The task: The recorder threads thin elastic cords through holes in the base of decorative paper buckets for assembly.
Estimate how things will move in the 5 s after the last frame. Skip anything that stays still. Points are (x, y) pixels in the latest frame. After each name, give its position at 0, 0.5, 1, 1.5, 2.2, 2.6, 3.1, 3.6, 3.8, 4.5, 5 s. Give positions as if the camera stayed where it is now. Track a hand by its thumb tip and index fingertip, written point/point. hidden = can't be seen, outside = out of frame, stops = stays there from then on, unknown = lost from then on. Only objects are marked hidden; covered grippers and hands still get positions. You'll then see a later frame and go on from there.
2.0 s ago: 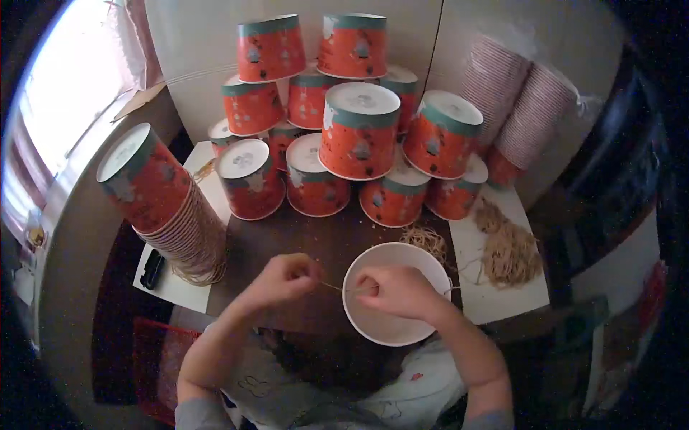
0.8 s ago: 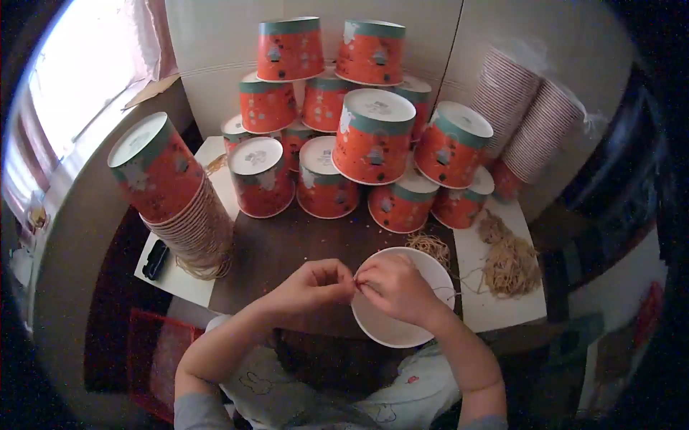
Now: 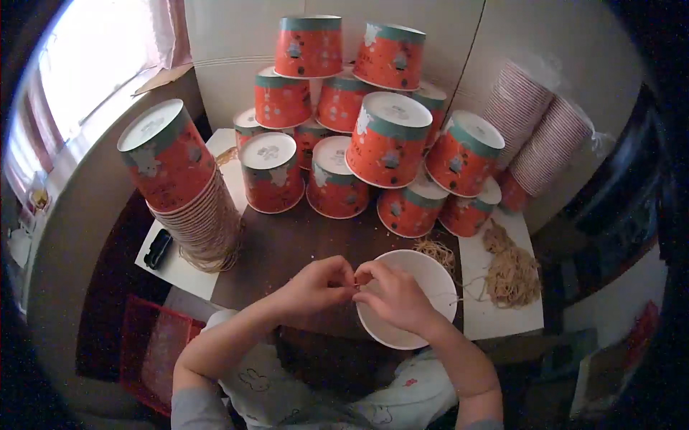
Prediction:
left hand: (355, 291)/(350, 284) (347, 280)/(342, 272) (345, 299)/(346, 291) (350, 291)/(351, 284) (353, 290)/(351, 292) (351, 288)/(355, 291) (348, 287)/(357, 285) (352, 284)/(350, 285) (350, 281)/(348, 281) (347, 280)/(349, 280) (361, 291)/(362, 290)
right hand: (357, 298)/(360, 276) (359, 289)/(365, 279) (359, 288)/(369, 275) (358, 287)/(369, 273) (360, 285)/(369, 274) (361, 290)/(362, 284) (361, 287)/(362, 280) (368, 284)/(367, 281) (367, 285)/(366, 282) (375, 294)/(372, 285) (378, 284)/(369, 280)

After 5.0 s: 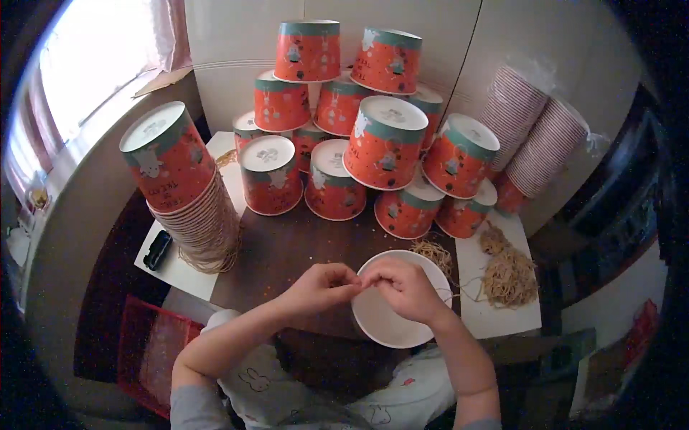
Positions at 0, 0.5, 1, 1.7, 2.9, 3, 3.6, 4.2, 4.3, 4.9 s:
left hand: (358, 289)/(359, 289) (356, 285)/(356, 284) (351, 282)/(349, 282) (344, 283)/(343, 274) (345, 288)/(342, 280) (345, 288)/(342, 279) (345, 284)/(343, 277) (344, 281)/(347, 284) (343, 281)/(347, 284) (347, 290)/(346, 284)
right hand: (374, 283)/(366, 279) (367, 290)/(368, 283) (359, 292)/(363, 276) (354, 285)/(361, 275) (355, 284)/(360, 272) (355, 284)/(360, 271) (352, 283)/(359, 274) (354, 287)/(356, 278) (352, 286)/(355, 278) (357, 277)/(358, 274)

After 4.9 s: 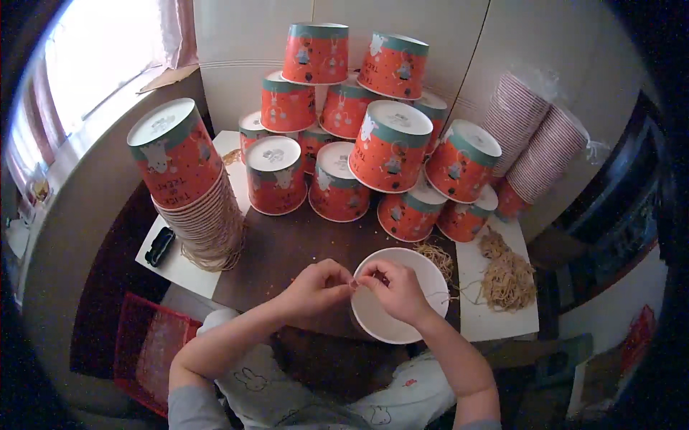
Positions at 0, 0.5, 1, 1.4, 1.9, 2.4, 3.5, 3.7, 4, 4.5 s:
thin tan cord: (354, 283) (354, 279) (356, 283) (358, 281) (351, 284) (356, 277) (363, 275) (365, 275) (365, 275) (443, 299)
left hand: (352, 290)/(351, 285) (345, 273)/(343, 272) (352, 284)/(351, 280) (353, 280)/(352, 280) (345, 271)/(344, 270) (346, 279)/(345, 272) (340, 290)/(340, 282) (342, 290)/(343, 280) (341, 291)/(343, 284) (340, 282)/(342, 279)
right hand: (362, 277)/(364, 275) (363, 283)/(363, 279) (362, 280)/(362, 279) (361, 283)/(361, 281) (360, 288)/(361, 284) (366, 277)/(365, 277) (388, 255)/(392, 252) (382, 257)/(387, 253) (385, 258)/(389, 251) (447, 267)/(446, 255)

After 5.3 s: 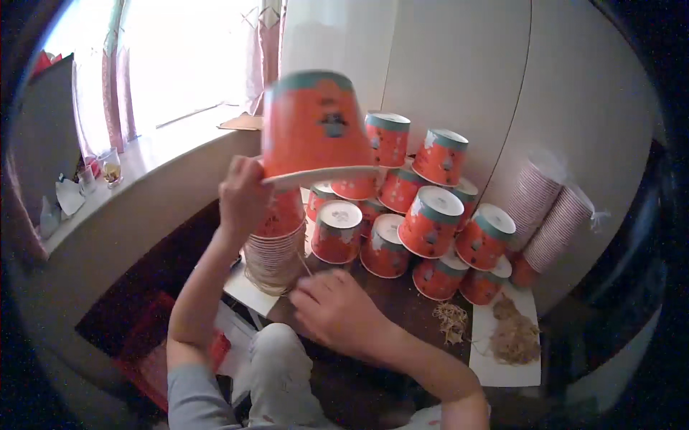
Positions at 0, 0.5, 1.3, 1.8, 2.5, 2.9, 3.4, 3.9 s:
orange paper bucket with teal band: (318, 129) (261, 162) (265, 191) (271, 191) stops
orange paper bucket with teal band: (431, 221) (431, 221) (431, 221) (431, 221) (441, 208) (400, 317) (383, 310) (388, 300)
thin tan cord: (304, 264) (250, 270) hidden hidden hidden hidden hidden hidden
thin tan cord: hidden hidden hidden hidden (488, 274) (450, 284) (439, 294) (409, 309)
left hand: (274, 186)/(270, 185) (231, 192)/(229, 184) (277, 183)/(269, 166) (406, 242)/(412, 218) (415, 201)/(412, 193) (364, 283)/(371, 288) (359, 295)/(367, 299) (393, 305)/(394, 294)
right hand: (309, 327)/(307, 310) (266, 273)/(264, 266) (423, 323)/(426, 317) (441, 304)/(445, 299) (503, 250)/(501, 243) (458, 281)/(457, 279) (449, 291)/(447, 289) (419, 307)/(419, 305)

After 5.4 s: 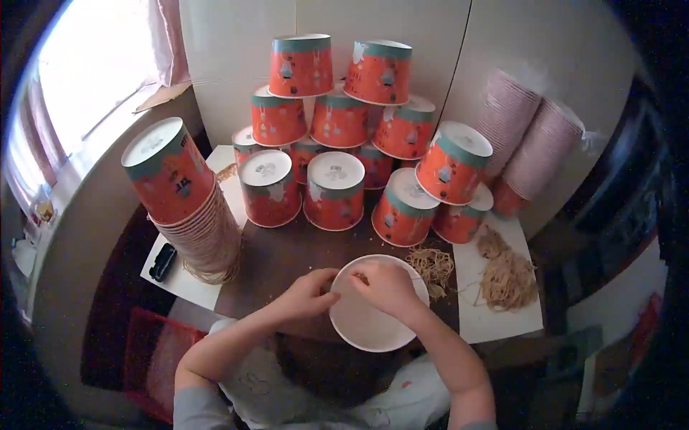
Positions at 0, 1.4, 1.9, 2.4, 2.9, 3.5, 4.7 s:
orange paper bucket with teal band: (377, 304) (372, 304) (363, 300) stops
thin tan cord: (351, 277) (360, 274) (331, 282) (329, 279) (331, 264) (330, 265) (323, 268)
left hand: (332, 294)/(336, 272) (314, 282)/(315, 278) (299, 274)/(305, 277) (298, 264)/(299, 267) (324, 269)/(330, 263) (329, 277)/(328, 275) (315, 266)/(317, 267)
right hand: (351, 276)/(354, 270) (379, 268)/(384, 259) (463, 235)/(472, 235) (345, 294)/(346, 267) (346, 279)/(339, 258) (338, 267)/(330, 249) (329, 273)/(329, 264)

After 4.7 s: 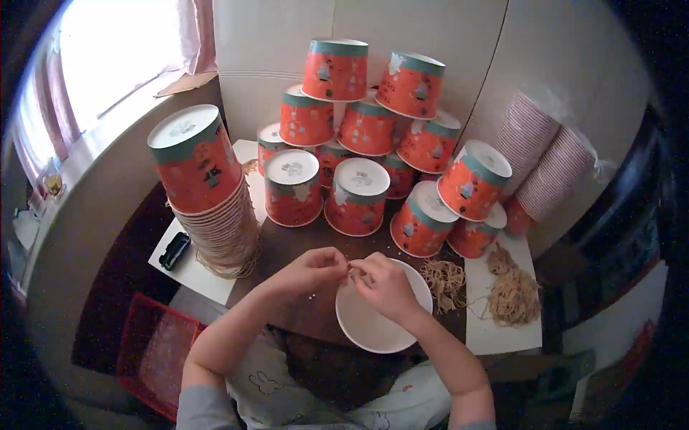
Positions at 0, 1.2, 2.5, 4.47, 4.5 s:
left hand: (344, 267)/(344, 269) (345, 282)/(341, 273) (336, 285)/(333, 278) (332, 273)/(333, 277) (332, 273)/(332, 275)
right hand: (356, 276)/(357, 266) (346, 286)/(350, 266) stops

